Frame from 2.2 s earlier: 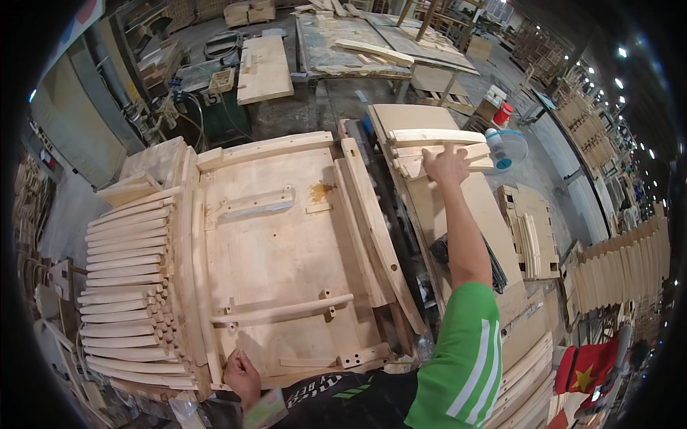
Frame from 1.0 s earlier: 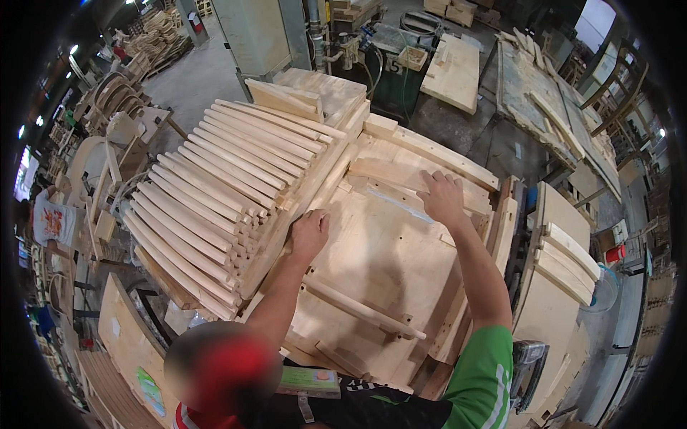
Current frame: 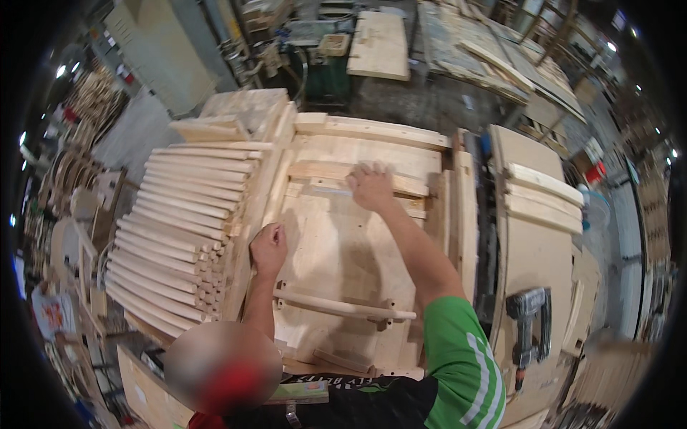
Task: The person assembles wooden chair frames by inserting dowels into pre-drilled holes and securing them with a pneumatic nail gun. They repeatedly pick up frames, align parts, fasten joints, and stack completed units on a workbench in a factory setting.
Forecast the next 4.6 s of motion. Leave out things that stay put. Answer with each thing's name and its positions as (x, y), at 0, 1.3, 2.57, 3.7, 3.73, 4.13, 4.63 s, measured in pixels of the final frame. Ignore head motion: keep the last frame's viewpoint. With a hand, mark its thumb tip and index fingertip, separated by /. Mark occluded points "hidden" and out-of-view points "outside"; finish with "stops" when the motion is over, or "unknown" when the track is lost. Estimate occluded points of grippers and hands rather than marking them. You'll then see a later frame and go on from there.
curved wooden side post with holes: (468, 247) (444, 252) (431, 258) stops
left hand: (282, 227)/(280, 224) (387, 314)/(390, 300) (387, 314)/(384, 305) (403, 190)/(400, 172) stops
right hand: (348, 179)/(355, 170) (416, 338)/(430, 334) (408, 335)/(421, 335) (408, 343)/(422, 342) stops

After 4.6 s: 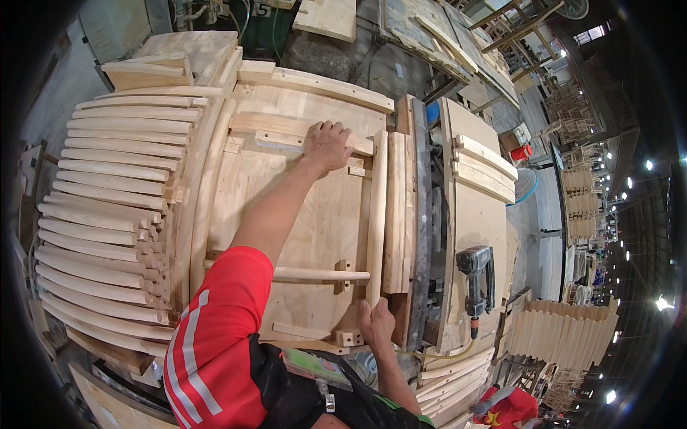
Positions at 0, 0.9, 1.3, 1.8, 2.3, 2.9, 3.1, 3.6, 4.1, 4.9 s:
curved wooden side post with holes: (377, 220) (377, 220) (376, 222) (376, 221) (372, 219) (377, 217) (377, 218) (369, 219) (367, 238) (367, 238)
left hand: (351, 149)/(348, 130) (352, 148)/(350, 131) (351, 149)/(350, 131) (351, 149)/(349, 131) (333, 153)/(324, 120) (330, 158)/(321, 121) stops
right hand: (363, 303)/(375, 305) (362, 304)/(374, 305) (364, 304)/(375, 305) (365, 303)/(376, 305) (362, 301)/(375, 303) (367, 301)/(377, 300) (368, 301)/(377, 301) (364, 303)/(377, 294) (313, 325)/(316, 320) (318, 323)/(320, 318)

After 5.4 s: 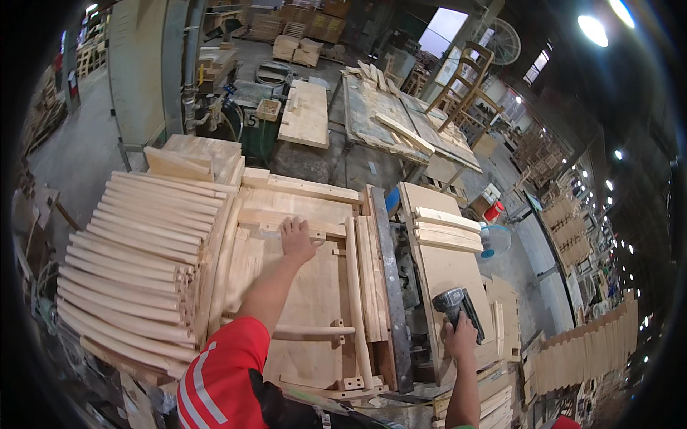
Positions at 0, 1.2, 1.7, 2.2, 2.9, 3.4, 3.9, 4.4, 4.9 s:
pneumatic nail gun: (458, 313) (358, 364) (360, 362) (284, 337) (263, 325) (327, 334) (355, 344) (364, 347) (371, 350)
left hand: (322, 240)/(306, 217) (322, 346)/(336, 352) (324, 352)/(337, 359) (254, 344)/(271, 346) (234, 337)/(252, 333) (260, 349)/(263, 351) (311, 342)/(310, 335) (331, 353)/(330, 336) (336, 355)/(336, 338)
right hand: (450, 325)/(465, 309) (343, 375)/(359, 359) (350, 382)/(362, 361) (302, 360)/(278, 340) (280, 352)/(257, 331) (327, 363)/(321, 331) (349, 372)/(354, 339) (350, 376)/(360, 346) (358, 377)/(371, 349)

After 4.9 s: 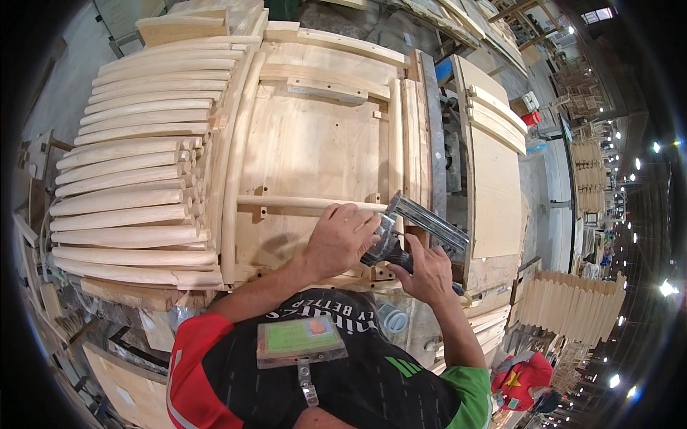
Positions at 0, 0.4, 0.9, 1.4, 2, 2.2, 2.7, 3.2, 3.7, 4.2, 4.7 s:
curved flat wooden rail: (326, 78) (326, 78) (326, 78) (343, 63) outside hidden hidden hidden hidden hidden hidden
round wooden dowel: (312, 203) (317, 203) (314, 202) (330, 196) (392, 248) (370, 312) outside outside outside outside outside
curved wooden side post with holes: (395, 172) (395, 172) (395, 172) (426, 167) (556, 248) (573, 299) hidden hidden outside hidden hidden
curved wooden side post with holes: (235, 161) (235, 161) (235, 161) (243, 158) (236, 155) (101, 246) hidden (97, 414) (119, 414) outside outside
pneumatic nail gun: (410, 236) (466, 223) (494, 218) (497, 224) stops
left hand: (376, 240)/(377, 218) (326, 210)/(320, 194) (307, 209)/(302, 199) (327, 204)/(321, 195) (384, 269)/(387, 261) (392, 355)/(394, 361) unknown
right hand: (393, 267)/(411, 236) (451, 241)/(470, 228) (466, 218)/(474, 215) (405, 235)/(409, 234) (458, 284)/(466, 279) (447, 305)/(457, 296) outside (205, 411)/(196, 394) (199, 428)/(198, 422) outside outside

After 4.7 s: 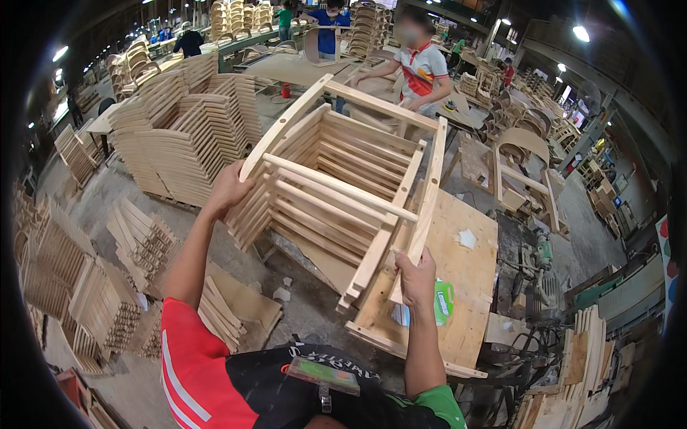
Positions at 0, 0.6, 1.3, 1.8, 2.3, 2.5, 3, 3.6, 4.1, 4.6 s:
curved flat wooden rail: (382, 105) (371, 118) (374, 118) hidden hidden hidden hidden hidden hidden hidden
curved wooden side post with holes: (429, 198) (412, 198) (406, 196) hidden hidden hidden hidden hidden hidden hidden
left hand: (253, 180)/(253, 165) (259, 171)/(258, 161) (252, 169)/(254, 155) (287, 141)/(275, 120) (478, 406)/(473, 403) outside outside outside outside outside
right hand: (399, 255)/(403, 246) (383, 239)/(397, 229) (372, 238)/(395, 225) (367, 254)/(391, 243) outside outside outside outside outside outside

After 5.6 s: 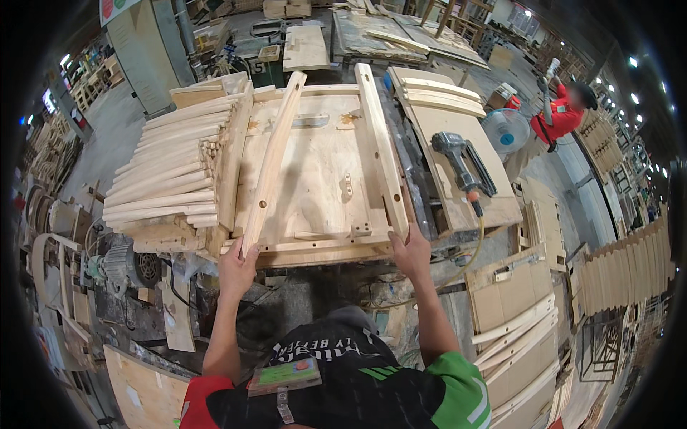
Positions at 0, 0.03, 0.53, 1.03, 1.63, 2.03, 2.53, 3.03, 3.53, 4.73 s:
curved wooden side post with holes: (270, 163) (271, 163) (242, 165) (244, 174) (239, 182) stops
curved wooden side post with holes: (382, 150) (383, 149) (386, 134) (384, 129) stops
round wooden dowel: hidden hidden hidden hidden hidden (163, 167) (300, 171) (297, 196) (305, 196) (303, 198)
left hand: (255, 245)/(249, 234) (255, 242)/(248, 233) (246, 221)/(231, 218) (241, 235)/(231, 238) (246, 236)/(235, 233) (259, 213)/(249, 211) (282, 165)/(290, 165) (279, 195)/(284, 194) (270, 195)/(272, 194) (270, 194)/(270, 196)
right hand: (392, 234)/(403, 231) (394, 227)/(406, 225) (403, 191)/(412, 180) (277, 170)/(277, 161) (224, 161)/(221, 154) (203, 166)/(207, 162) (379, 172)/(373, 165) (339, 195)/(332, 187) (329, 196)/(328, 191) (304, 199)/(311, 195)

